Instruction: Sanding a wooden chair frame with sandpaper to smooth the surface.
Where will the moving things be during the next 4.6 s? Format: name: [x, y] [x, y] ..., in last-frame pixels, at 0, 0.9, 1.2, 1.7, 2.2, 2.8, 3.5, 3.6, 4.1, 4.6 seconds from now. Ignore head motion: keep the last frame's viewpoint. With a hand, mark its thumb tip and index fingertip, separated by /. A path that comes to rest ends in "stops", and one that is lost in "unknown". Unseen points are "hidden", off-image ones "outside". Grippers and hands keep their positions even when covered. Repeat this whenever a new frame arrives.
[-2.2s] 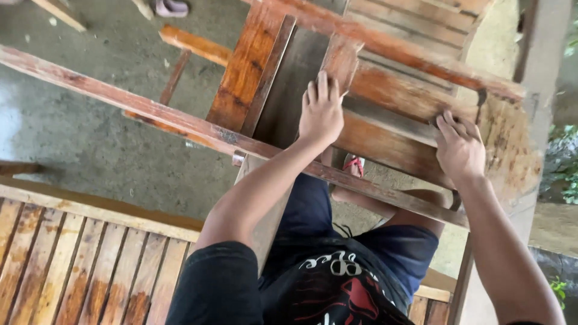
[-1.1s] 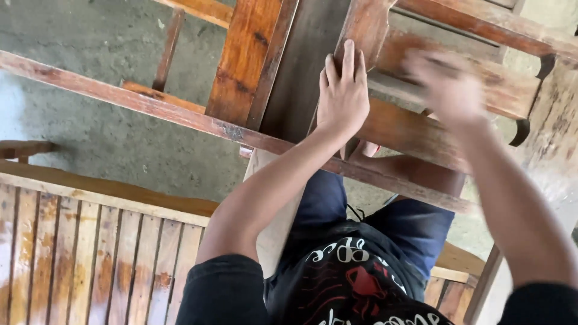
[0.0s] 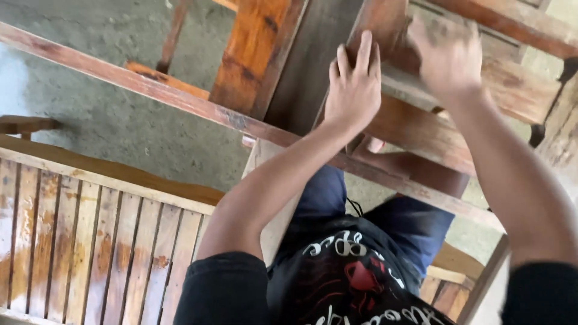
dark folded sandpaper: [438, 32] [479, 73] [492, 84] [433, 44] [456, 52] [487, 88] outside outside outside outside
left hand: [370, 79]/[373, 48] [372, 77]/[374, 45] [375, 80]/[377, 48] [371, 78]/[377, 48] [368, 83]/[376, 51] [373, 81]/[380, 48] [473, 158]/[469, 126] [511, 157]/[483, 140] [545, 145]/[503, 142] [537, 150]/[492, 151]
right hand: [428, 53]/[412, 31] [462, 85]/[441, 59] [483, 98]/[463, 70] [428, 66]/[420, 39] [438, 73]/[434, 45] [468, 104]/[475, 75] outside outside outside outside/[556, 150]

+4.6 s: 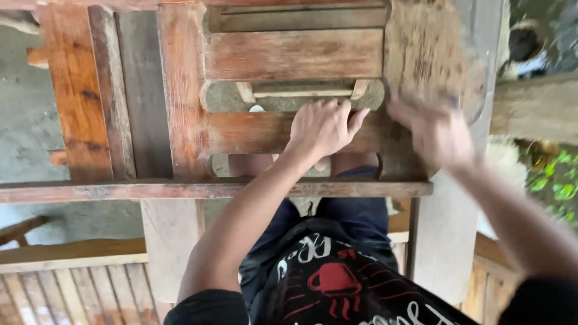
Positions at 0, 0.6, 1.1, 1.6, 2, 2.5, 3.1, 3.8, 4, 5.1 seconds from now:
dark folded sandpaper: [438, 102] [426, 25] [436, 34] [447, 44] [455, 51] [466, 60] [444, 60] [437, 84] [429, 100] [404, 150]
left hand: [366, 110]/[340, 122] [365, 106]/[344, 117] [365, 109]/[360, 96] [365, 107]/[346, 113] [366, 105]/[343, 116] [365, 106]/[344, 117] [362, 106]/[351, 100] [360, 106]/[359, 83] [363, 108]/[342, 113] [359, 103]/[338, 119]
right hand: [421, 105]/[395, 98] [420, 45]/[391, 29] [423, 45]/[396, 34] [467, 25]/[467, 27] [477, 18]/[469, 28] [452, 70]/[422, 59] [428, 68]/[402, 63] [428, 83]/[399, 78] [427, 51]/[401, 38] [418, 129]/[427, 132]

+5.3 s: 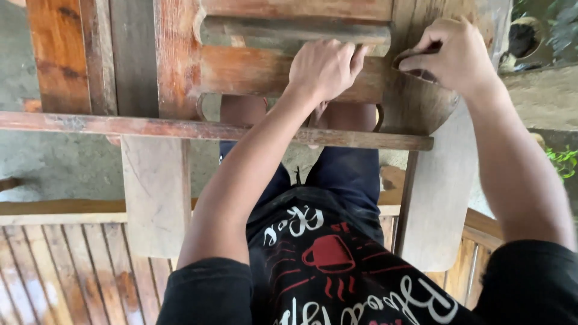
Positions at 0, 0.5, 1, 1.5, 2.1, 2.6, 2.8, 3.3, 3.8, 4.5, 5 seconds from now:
dark folded sandpaper: [417, 63] [446, 119] [458, 96] [489, 52] [466, 93] [499, 34] [466, 92] [488, 23] [446, 83] [456, 79] [441, 86]
right hand: [404, 76]/[408, 78] [434, 120]/[438, 118] [469, 68]/[471, 82] [498, 43]/[504, 58] [474, 63]/[488, 76] [499, 22]/[527, 37] [467, 67]/[488, 74] [482, 3]/[486, 32] [443, 64]/[463, 68] [447, 48]/[465, 68] [439, 61]/[461, 73]

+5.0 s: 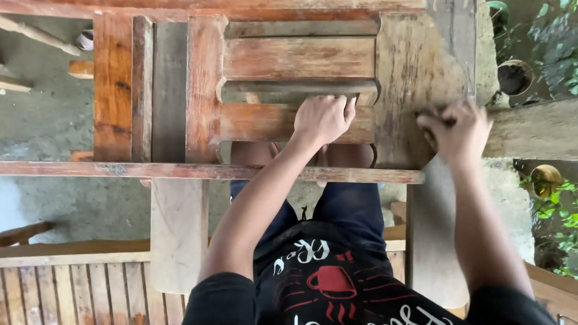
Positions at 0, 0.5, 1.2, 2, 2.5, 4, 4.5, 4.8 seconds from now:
dark folded sandpaper: [432, 126] [431, 146] [422, 114] [412, 113] [414, 150] [424, 199] [227, 111] [132, 71]
left hand: [352, 100]/[336, 117] [352, 100]/[337, 118] [354, 99]/[338, 118] [351, 99]/[338, 115] [354, 98]/[337, 113] [304, 215]/[302, 199] [76, 200]/[66, 200] [44, 184]/[64, 172]
right hand: [426, 105]/[448, 115] [416, 136]/[439, 142] [408, 119]/[428, 119] [394, 113]/[414, 114] [409, 139]/[420, 137] [422, 184]/[426, 182] [224, 107]/[221, 96] [139, 81]/[121, 81]

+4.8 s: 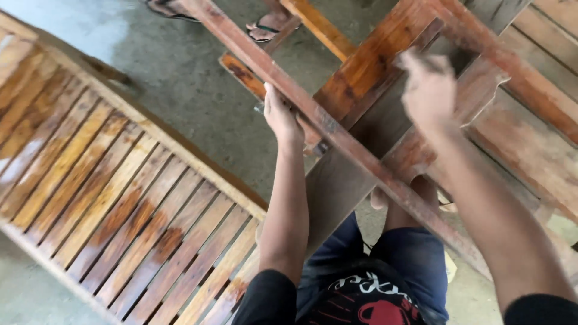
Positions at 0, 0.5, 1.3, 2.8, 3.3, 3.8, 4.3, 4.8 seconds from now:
dark folded sandpaper: [424, 63] [357, 88] outside [443, 31] [361, 120] [407, 83] [367, 115] [359, 122]
left hand: [265, 85]/[282, 87] [259, 86]/[281, 86] [261, 83]/[286, 87] [265, 80]/[280, 78] [264, 86]/[286, 84] [265, 83]/[269, 83] [265, 80]/[284, 79] [269, 80]/[291, 81]
right hand: [419, 74]/[402, 61] [377, 80]/[366, 62] [412, 23]/[395, 18] [442, 59]/[432, 41] [377, 118]/[368, 104] [398, 74]/[409, 78] [359, 107]/[378, 114] [350, 116]/[369, 123]

